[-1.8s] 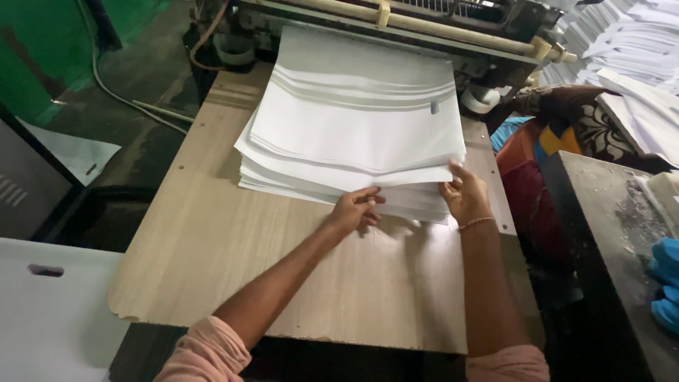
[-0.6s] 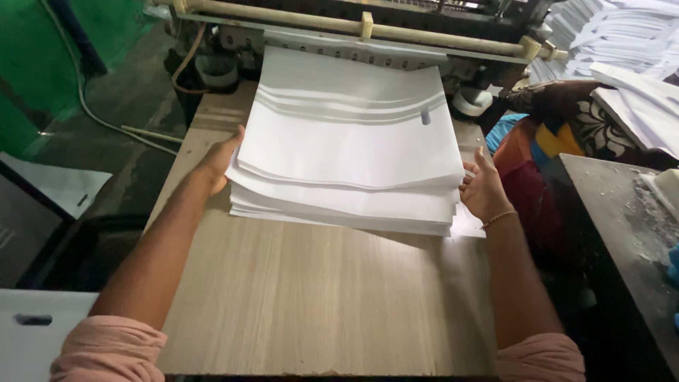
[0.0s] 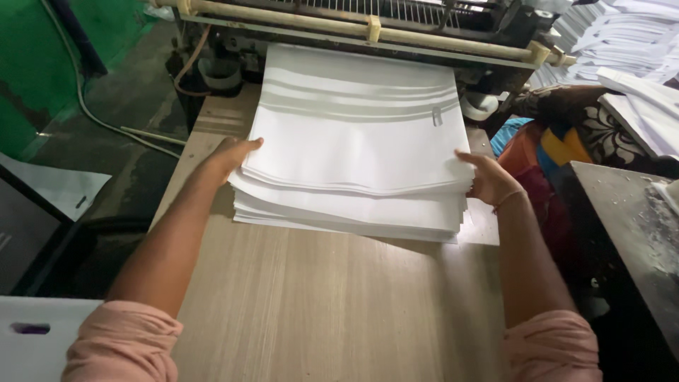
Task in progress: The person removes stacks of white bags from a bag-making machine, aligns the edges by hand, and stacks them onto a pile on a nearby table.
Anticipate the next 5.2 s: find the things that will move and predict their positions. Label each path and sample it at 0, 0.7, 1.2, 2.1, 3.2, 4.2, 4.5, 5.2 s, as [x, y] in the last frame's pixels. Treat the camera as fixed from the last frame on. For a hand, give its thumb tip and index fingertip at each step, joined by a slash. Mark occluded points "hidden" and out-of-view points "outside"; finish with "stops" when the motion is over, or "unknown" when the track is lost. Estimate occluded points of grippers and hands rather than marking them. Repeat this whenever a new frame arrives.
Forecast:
stack of white bags: [358, 146] [342, 301] [354, 345] [371, 308] [372, 262] [345, 277] [358, 287] [357, 277]
left hand: [261, 141]/[252, 149] [222, 314]/[220, 297] [206, 337]/[201, 307] [161, 352]/[121, 295] [190, 318]/[164, 270] [183, 315]/[172, 285] [171, 328]/[148, 286] [194, 330]/[176, 291]
right hand: [458, 150]/[450, 156] [468, 337]/[459, 333] [501, 356]/[504, 336] [583, 322]/[558, 251] [533, 290]/[524, 251] [519, 324]/[506, 276] [561, 326]/[544, 268] [540, 331]/[534, 278]

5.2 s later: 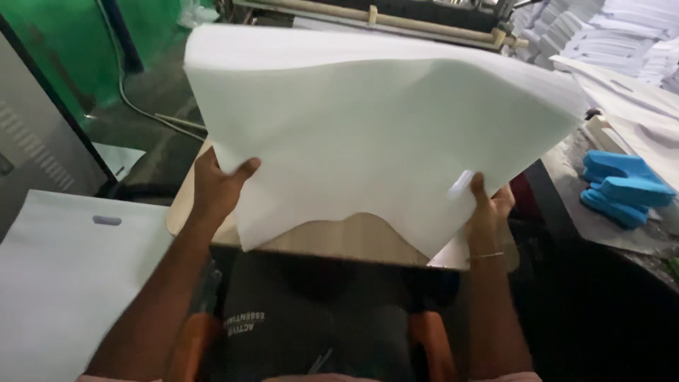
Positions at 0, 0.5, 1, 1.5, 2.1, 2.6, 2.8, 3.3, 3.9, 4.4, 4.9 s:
stack of white bags: [361, 138] [354, 143] [342, 231] [341, 225] [333, 224] [333, 224] [332, 225] [330, 220] [331, 222] [325, 228] [326, 228]
left hand: [259, 162]/[247, 143] [254, 171]/[240, 153] [258, 214]/[247, 203] [287, 213]/[267, 177] [406, 230]/[396, 232] [384, 238]/[382, 215] [390, 228]/[387, 228] [379, 230]/[374, 202] [380, 228]/[373, 223] [374, 229]/[368, 206] [376, 228]/[372, 208]
right hand: [476, 172]/[480, 158] [457, 196]/[465, 183] [441, 262]/[444, 251] [442, 276]/[457, 261] [395, 272]/[397, 263] [444, 293]/[455, 285] [420, 286]/[421, 279] [437, 287]/[452, 277] [387, 295]/[396, 291] [395, 299]/[401, 296] [386, 304]/[391, 299]

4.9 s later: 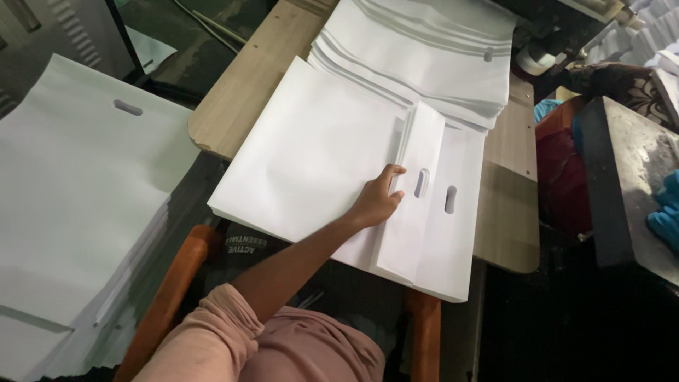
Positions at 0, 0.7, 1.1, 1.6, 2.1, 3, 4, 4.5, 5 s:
stack of white bags: [348, 178] [351, 174] [352, 173] [350, 172] [350, 173] [353, 179] [356, 181] [361, 183] [372, 192]
left hand: [402, 192]/[402, 169] [404, 197]/[403, 177] [406, 192]/[397, 190] [400, 195]/[403, 168] [402, 199]/[401, 166] [399, 201]/[398, 166] [414, 192]/[418, 195] [247, 156]/[221, 138] [276, 138]/[271, 142]
right hand: [396, 272]/[402, 268] [450, 256]/[467, 252] [393, 247]/[398, 237] [449, 253]/[461, 243] [432, 247]/[453, 242] [424, 257]/[445, 244] [485, 253]/[457, 245] [452, 255]/[460, 239] [454, 205]/[455, 213]

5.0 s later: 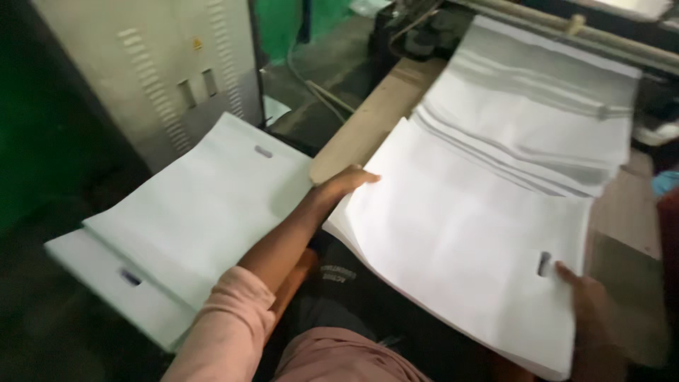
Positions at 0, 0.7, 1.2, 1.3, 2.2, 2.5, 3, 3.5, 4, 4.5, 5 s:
stack of white bags: [462, 239] [516, 134] [512, 140] [501, 159] [418, 208] [489, 155] [461, 233] [504, 197] [531, 160] [539, 160] [421, 229]
left hand: [379, 177]/[372, 181] [406, 129]/[398, 107] [401, 128]/[392, 112] [400, 121]/[390, 104] [527, 242]/[522, 205] [504, 127]/[507, 112] [382, 174]/[380, 179] [415, 156]/[405, 125] [421, 150]/[407, 118] [407, 148]/[395, 121] [325, 205]/[305, 185]
right hand: [554, 267]/[554, 277] [651, 227]/[671, 207] [642, 239]/[636, 232] [651, 246]/[644, 238] [582, 271]/[547, 260] [557, 303]/[531, 295] [555, 304]/[547, 304] [620, 260]/[624, 251] [591, 242]/[603, 237] [567, 282]/[591, 280] [502, 235]/[526, 215]

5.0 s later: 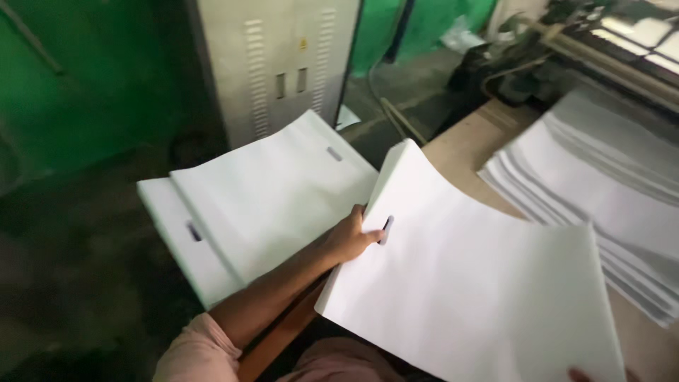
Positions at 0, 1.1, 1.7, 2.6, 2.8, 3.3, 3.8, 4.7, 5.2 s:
stack of white bags: [472, 286] [224, 226] [282, 174] stops
stack of white bags: [599, 180] [599, 180] [599, 180] [599, 180] [599, 180] [591, 192] [596, 191] [585, 200] [600, 197]
left hand: [382, 233]/[365, 206] [210, 232]/[194, 227] [375, 198]/[376, 184] [532, 208]/[535, 211] [532, 209]/[535, 212] [536, 214]/[540, 217] [529, 220]/[536, 217] [530, 221]/[532, 220] [537, 237]/[545, 229]
right hand: [569, 325]/[599, 311] [340, 205]/[356, 193] [677, 302]/[670, 303] outside/[678, 308] outside outside/[675, 292] outside/[667, 272] outside/[650, 272] outside/[645, 268]

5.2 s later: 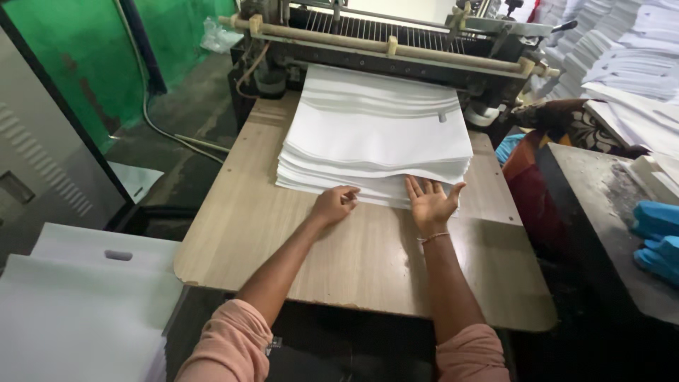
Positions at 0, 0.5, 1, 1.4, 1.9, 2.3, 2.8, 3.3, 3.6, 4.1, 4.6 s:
stack of white bags: [379, 136] [378, 136] [369, 134] [365, 169] [353, 277] [388, 166] [381, 188] [386, 196] [386, 177] [393, 191] [383, 185]
left hand: [357, 201]/[358, 190] [327, 165]/[334, 163] [290, 129]/[285, 137] [280, 182]/[276, 178] [267, 233]/[267, 237] [259, 185]/[244, 164] [252, 203]/[239, 184] [260, 213]/[249, 197] [255, 197]/[245, 187] [259, 182]/[251, 178] [256, 196]/[246, 191]
right hand: [465, 182]/[432, 172] [473, 183]/[439, 173] [464, 137]/[453, 150] [458, 202]/[461, 197] [455, 252]/[451, 255] [508, 238]/[531, 207] [518, 231]/[515, 212] [513, 224]/[521, 201] [512, 217]/[516, 196] [499, 214]/[507, 200] [499, 218]/[508, 202]

